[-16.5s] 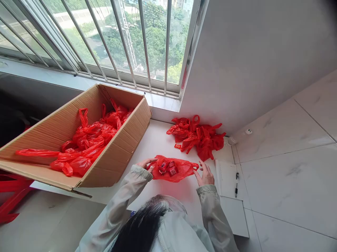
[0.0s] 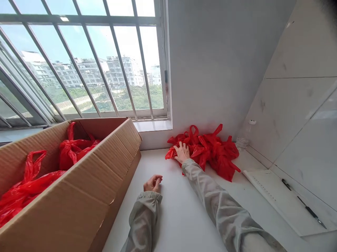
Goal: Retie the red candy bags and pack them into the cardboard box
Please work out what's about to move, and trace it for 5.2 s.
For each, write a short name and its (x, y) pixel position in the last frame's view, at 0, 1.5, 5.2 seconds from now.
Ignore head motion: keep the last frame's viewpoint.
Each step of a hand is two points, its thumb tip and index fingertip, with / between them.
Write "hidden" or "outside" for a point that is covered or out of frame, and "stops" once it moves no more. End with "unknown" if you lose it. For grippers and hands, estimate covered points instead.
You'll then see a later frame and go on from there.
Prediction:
red plastic candy bag: (178, 152) (185, 206) (181, 208)
right hand: (176, 155)/(173, 148) (195, 204)/(193, 198) (202, 181)/(199, 181)

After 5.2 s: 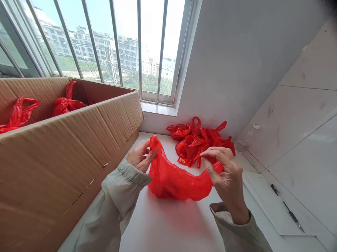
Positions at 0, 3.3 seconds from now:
right hand: (203, 160)/(200, 159) (202, 196)/(195, 192)

